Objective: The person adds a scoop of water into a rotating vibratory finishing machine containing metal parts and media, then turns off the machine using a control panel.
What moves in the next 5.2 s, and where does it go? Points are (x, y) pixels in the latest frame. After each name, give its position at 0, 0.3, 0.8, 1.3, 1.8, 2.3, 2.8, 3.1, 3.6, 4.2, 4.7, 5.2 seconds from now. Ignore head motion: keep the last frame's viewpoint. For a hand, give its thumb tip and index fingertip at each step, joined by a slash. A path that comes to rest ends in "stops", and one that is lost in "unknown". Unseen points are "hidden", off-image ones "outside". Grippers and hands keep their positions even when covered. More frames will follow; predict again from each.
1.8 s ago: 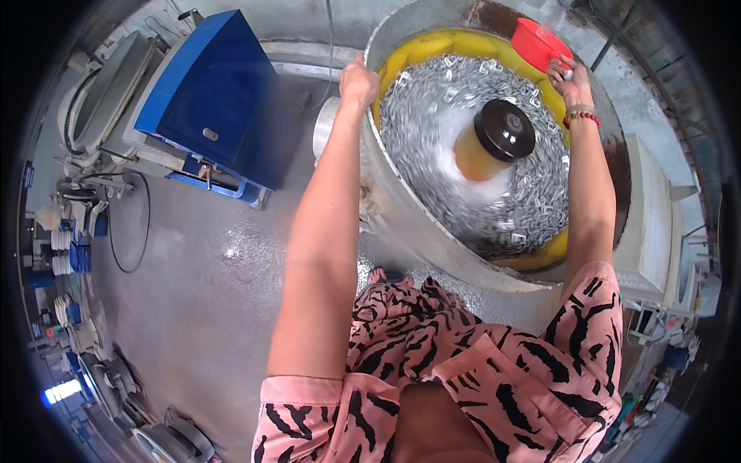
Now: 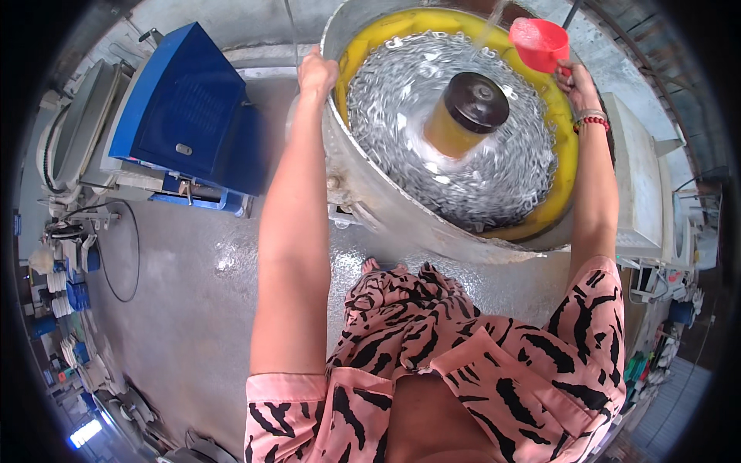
red plastic water scoop: (541, 45) (545, 64) (506, 25) (517, 20) (522, 46) (508, 15) (511, 35) (501, 34) (520, 11) (548, 67) (542, 64) (499, 42)
left hand: (328, 65)/(322, 48) (326, 66)/(321, 51) (335, 64)/(325, 48) (337, 63)/(327, 50) (336, 61)/(326, 48) (337, 61)/(330, 48) (333, 63)/(327, 50) (334, 63)/(325, 49) (336, 66)/(329, 50) (328, 67)/(321, 53) (315, 69)/(308, 55) (328, 69)/(318, 49)
right hand: (564, 59)/(560, 60) (558, 83)/(561, 71) (527, 26)/(530, 32) (533, 33)/(532, 36) (533, 51)/(535, 54) (532, 28)/(531, 32) (522, 58)/(526, 50) (521, 42)/(524, 44) (539, 25)/(541, 31) (569, 90)/(566, 88) (570, 97)/(566, 82) (518, 41)/(519, 44)

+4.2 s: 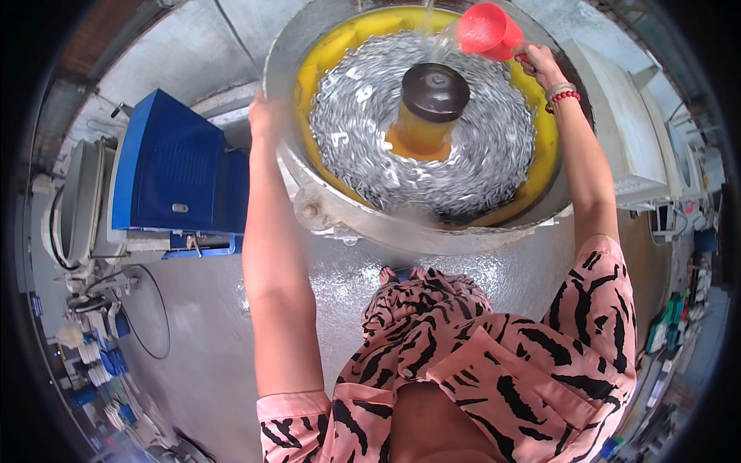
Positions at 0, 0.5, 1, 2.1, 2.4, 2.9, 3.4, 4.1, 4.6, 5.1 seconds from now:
red plastic water scoop: (490, 32) (479, 32) (435, 25) (353, 81) (486, 168) (473, 16) (440, 3) (373, 59) (467, 6) outside
right hand: (517, 49)/(515, 48) (518, 55)/(510, 41) (454, 18)/(455, 21) (409, 78)/(395, 68) (528, 133)/(511, 130) (496, 14)/(499, 18) outside/(461, 4) (431, 42)/(420, 37) (479, 2)/(484, 7) outside

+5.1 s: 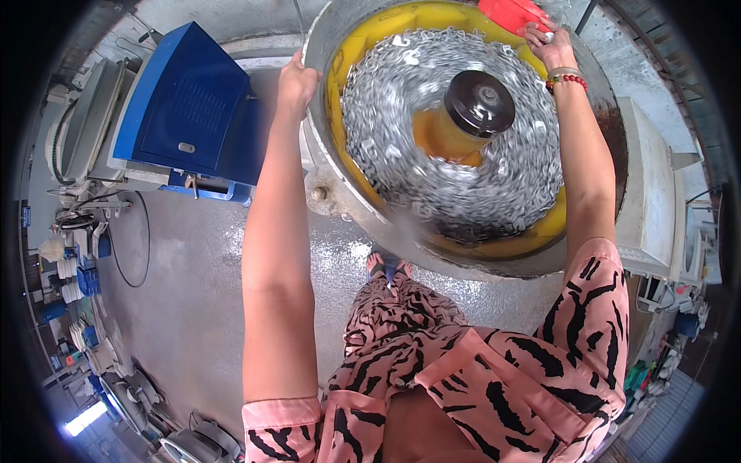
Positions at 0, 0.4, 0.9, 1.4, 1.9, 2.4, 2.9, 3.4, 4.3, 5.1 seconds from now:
red plastic water scoop: (514, 13) (569, 38) (597, 146) (603, 96) (515, 10) outside (588, 65) (562, 133) (502, 389) hidden
left hand: (317, 73)/(306, 49) (316, 71)/(314, 53) (314, 62)/(307, 43) (321, 63)/(316, 39) (328, 65)/(319, 42) (325, 70)/(315, 43) (328, 62)/(319, 43) (324, 63)/(320, 41) (408, 228)/(408, 228) (641, 240)/(635, 243)
right hand: (543, 19)/(540, 24) (594, 40)/(588, 35) (621, 173)/(617, 155) (609, 124)/(609, 121) (532, 12)/(535, 18) (550, 3)/(553, 9) (606, 82)/(605, 79) (617, 178)/(610, 152) (504, 390)/(502, 391) (464, 401)/(463, 396)

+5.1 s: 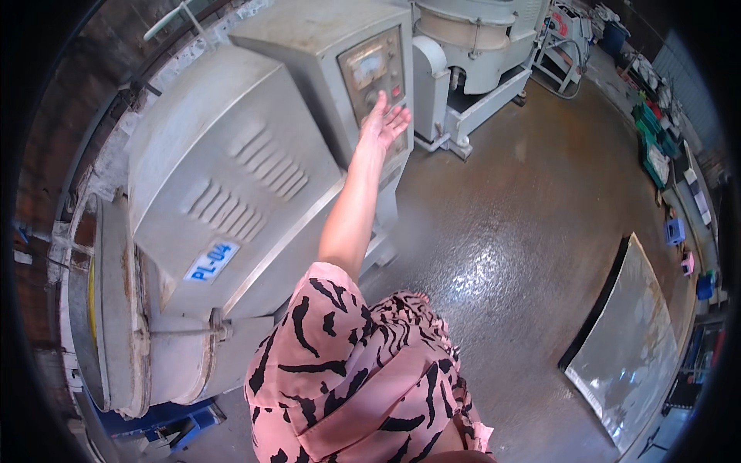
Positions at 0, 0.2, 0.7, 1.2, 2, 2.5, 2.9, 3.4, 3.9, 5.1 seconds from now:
left hand: (382, 95)/(390, 107) (372, 92)/(381, 100) (371, 98)/(378, 107) (371, 103)/(383, 100) (377, 113)/(392, 116) (387, 164)/(391, 163) (394, 154)/(398, 149) (433, 169)/(441, 169) (519, 249)/(532, 252) (617, 462)/outside
right hand: (499, 420)/(494, 415) (509, 393)/(503, 388) (493, 269)/(482, 264) (401, 110)/(385, 104) (387, 103)/(378, 105) (490, 248)/(485, 251) (562, 423)/(558, 424) (470, 462)/(464, 460) outside outside

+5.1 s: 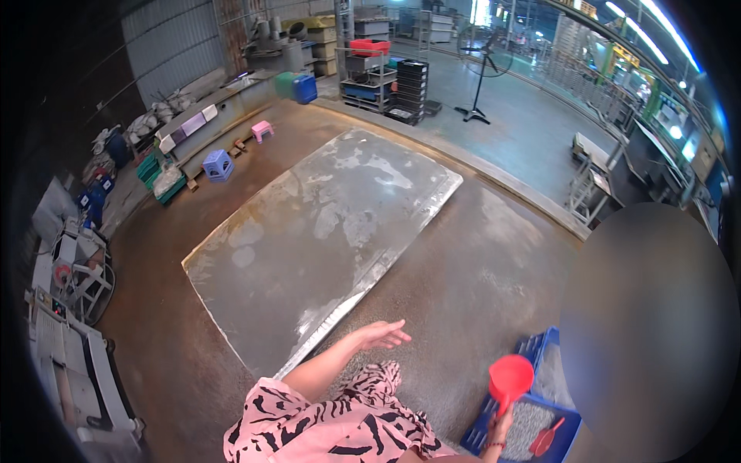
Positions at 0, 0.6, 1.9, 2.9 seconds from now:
red plastic water scoop: (511, 379) (513, 170) (439, 95) (358, 93)
left hand: (403, 320)/(410, 333) (528, 193)/(530, 200) (444, 96)/(445, 97) (359, 92)/(360, 93)
right hand: (512, 402)/(503, 402) (533, 194)/(525, 197) (517, 123)/(517, 124) (378, 26)/(376, 25)

